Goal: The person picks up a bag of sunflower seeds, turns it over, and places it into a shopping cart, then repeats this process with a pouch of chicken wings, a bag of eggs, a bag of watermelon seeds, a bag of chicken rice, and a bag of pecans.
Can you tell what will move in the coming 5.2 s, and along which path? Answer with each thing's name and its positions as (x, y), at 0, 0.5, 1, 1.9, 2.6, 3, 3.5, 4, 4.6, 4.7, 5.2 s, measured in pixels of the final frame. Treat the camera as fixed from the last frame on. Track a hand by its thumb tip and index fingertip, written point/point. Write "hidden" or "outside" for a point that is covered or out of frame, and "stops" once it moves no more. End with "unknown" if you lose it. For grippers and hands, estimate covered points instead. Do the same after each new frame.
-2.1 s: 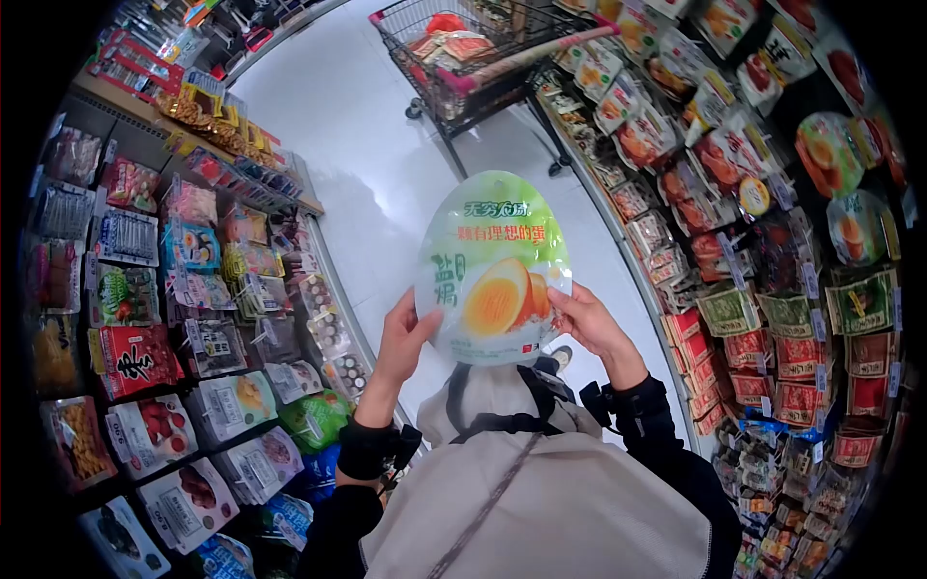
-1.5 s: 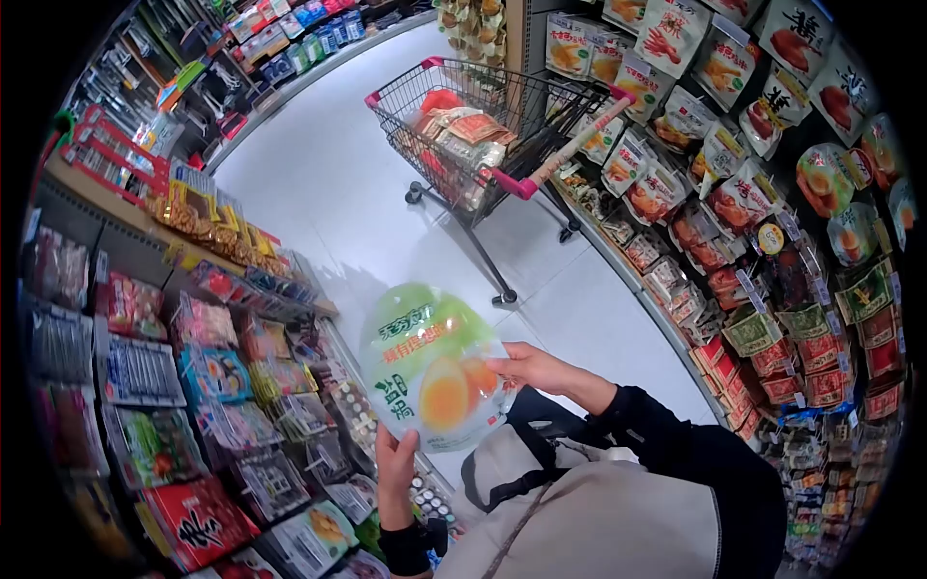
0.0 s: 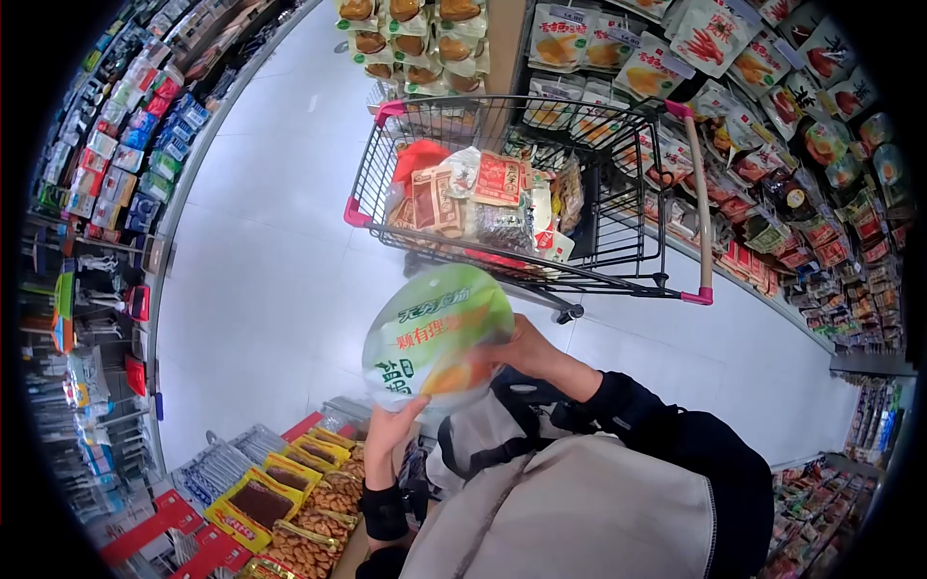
green egg-shaped bag of eggs: (437, 337) (440, 223) (456, 140) (508, 227) (497, 211) stops
red and tan bag of sunflower seeds: (498, 178) (498, 178) (498, 178) (498, 178) (499, 176) (497, 174) (507, 141) (506, 147) stops
left hand: (423, 399)/(415, 379) (415, 278)/(406, 262) (409, 141)/(414, 134) (494, 226)/(494, 227) (480, 181)/(469, 184) (483, 176)/(476, 176) (488, 130)/(492, 127) (483, 136)/(491, 132) (496, 168)/(501, 162) (497, 189)/(498, 180) (495, 207)/(497, 194)
right hand: (471, 353)/(465, 334) (472, 231)/(465, 212) (569, 158)/(558, 156) (563, 221)/(556, 218) (572, 214)/(564, 212) (563, 214)/(557, 211) stops

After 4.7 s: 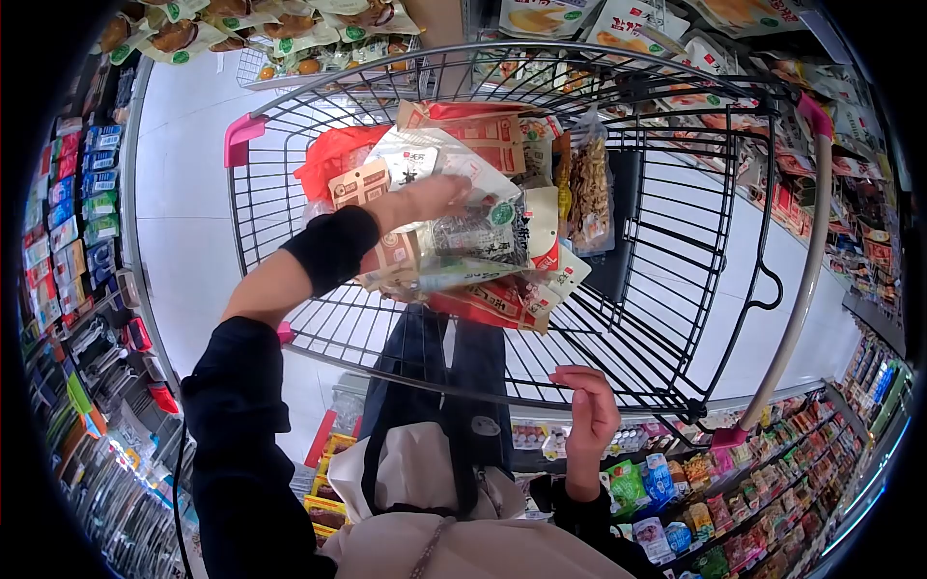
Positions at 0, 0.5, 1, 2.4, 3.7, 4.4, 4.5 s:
clear and cream bag of seeds: (490, 232) (494, 242) (486, 267) (498, 277) (498, 277) hidden hidden
white pouch with red lettering: (437, 166) (437, 166) (437, 166) (422, 156) (386, 182) stops
clear bag of dark watermelon seeds: hidden hidden (522, 227) (522, 227) (576, 265) (491, 257) (471, 265)
left hand: (464, 217)/(465, 191) (465, 242)/(465, 216) (464, 277)/(479, 261) (440, 199)/(446, 201) (515, 244)/(526, 228) (445, 339)/(453, 299) (431, 337)/(440, 298)
right hand: (579, 389)/(569, 377) (583, 398)/(571, 388) (587, 396)/(577, 384) (616, 394)/(609, 381) (623, 393)/(615, 380) (547, 364)/(569, 313) (532, 365)/(555, 312)

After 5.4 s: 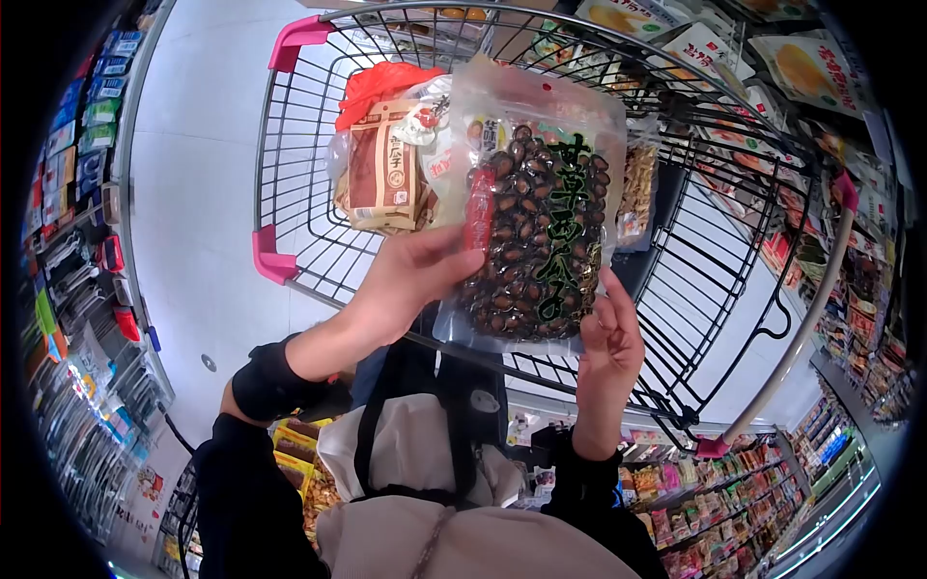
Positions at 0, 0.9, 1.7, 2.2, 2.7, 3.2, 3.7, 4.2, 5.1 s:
clear bag of dark watermelon seeds: (532, 214) (556, 176) (556, 209) (558, 194) (559, 195) (524, 176) (392, 123) (563, 244) (568, 204)
left hand: (475, 259)/(492, 243) (524, 247)/(536, 226) (506, 218)/(525, 218) (505, 217)/(529, 209) (514, 205)/(514, 221) (445, 213)/(466, 208) (352, 182)/(354, 158) (551, 215)/(580, 235) (553, 179)/(576, 172)
right hand: (580, 316)/(607, 268) (545, 357)/(547, 334) (639, 318)/(648, 285) (562, 363)/(560, 323) (571, 360)/(577, 316) (587, 349)/(596, 323) (617, 368)/(628, 348) (617, 386)/(632, 368) (644, 393)/(653, 374)

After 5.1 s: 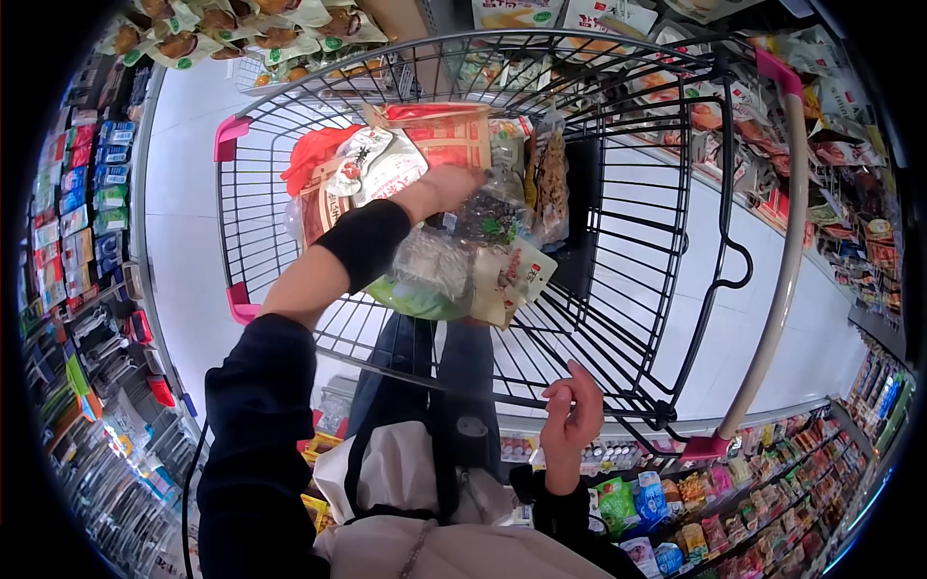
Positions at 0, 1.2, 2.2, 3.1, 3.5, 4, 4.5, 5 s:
shopping cart with pink corners: (485, 224) (470, 210) (479, 226) (507, 252) stops
clear bag of dark watermelon seeds: (490, 214) (455, 230) stops
left hand: (458, 194)/(483, 180) (278, 350)/(271, 344) (278, 341)/(272, 333) unknown
right hand: (561, 388)/(568, 365) (539, 425)/(546, 421) (531, 431)/(539, 421) unknown

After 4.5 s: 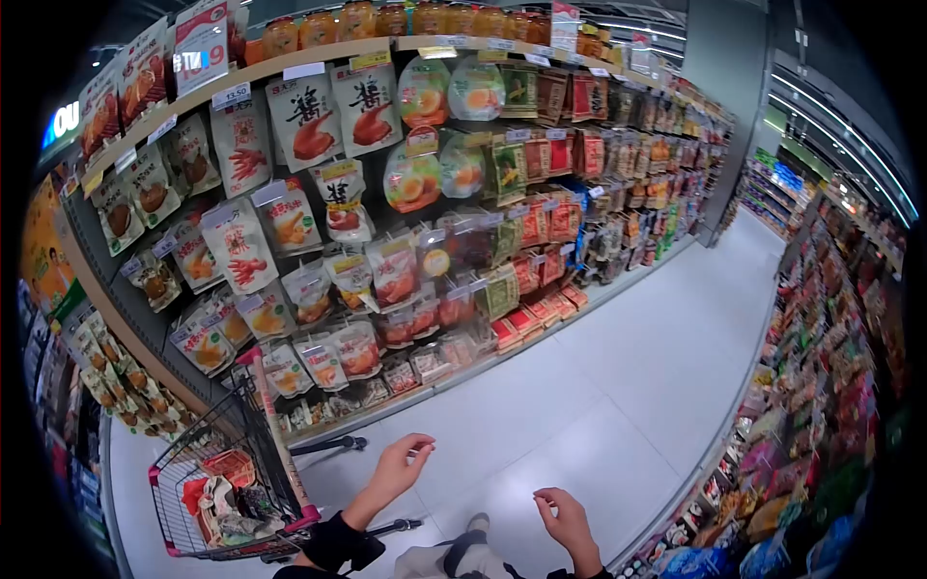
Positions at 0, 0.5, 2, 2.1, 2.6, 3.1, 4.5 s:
white chicken rice pouch with green back: (287, 217) (287, 217) (287, 217) (287, 217) (287, 217) (287, 217) (308, 257)
left hand: (431, 449)/(432, 441) (508, 392)/(509, 390) (339, 344)/(340, 343) (336, 336)/(337, 335) (338, 305)/(337, 304) (300, 242)/(299, 241) (286, 271)/(291, 269)
right hand: (541, 502)/(539, 497) (565, 421)/(562, 419) (404, 345)/(399, 338) (399, 342)/(395, 335) (378, 281)/(373, 278) (308, 204)/(309, 187) (324, 235)/(321, 238)

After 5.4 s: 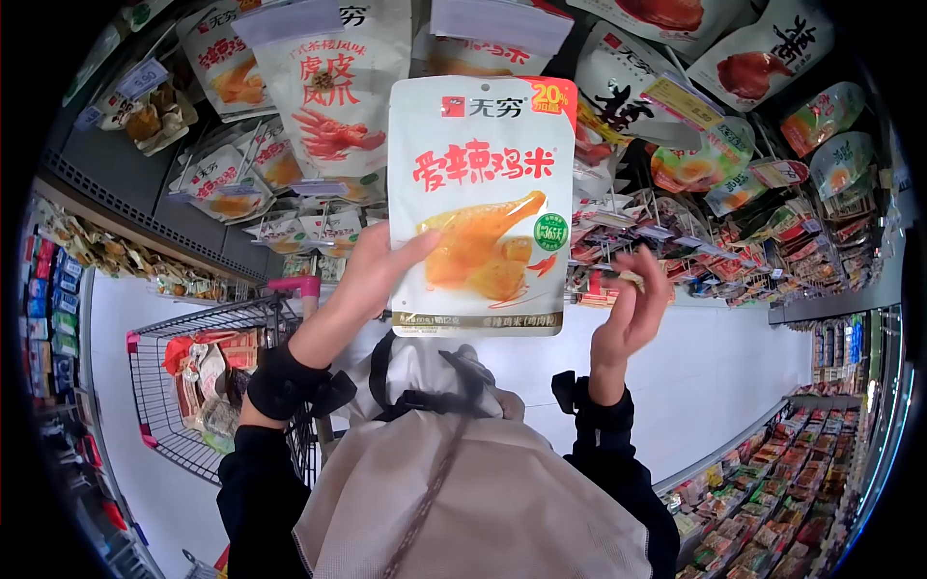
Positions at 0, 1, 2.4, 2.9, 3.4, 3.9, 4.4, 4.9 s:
white chicken rice pouch with green back: (481, 208) (581, 237) (494, 225) (495, 225) (501, 216) (499, 222) (498, 226) (495, 231)
left hand: (434, 235)/(444, 227) (517, 313)/(545, 262) (441, 272)/(455, 252) (436, 271)/(453, 249) (429, 268)/(446, 236) (422, 264)/(443, 234) (423, 266)/(444, 238) (419, 271)/(444, 241)
right hand: (628, 282)/(641, 248) (607, 290)/(596, 260) (533, 374)/(527, 329) (568, 375)/(572, 330) (581, 301)/(592, 291) (575, 301)/(584, 300) stops

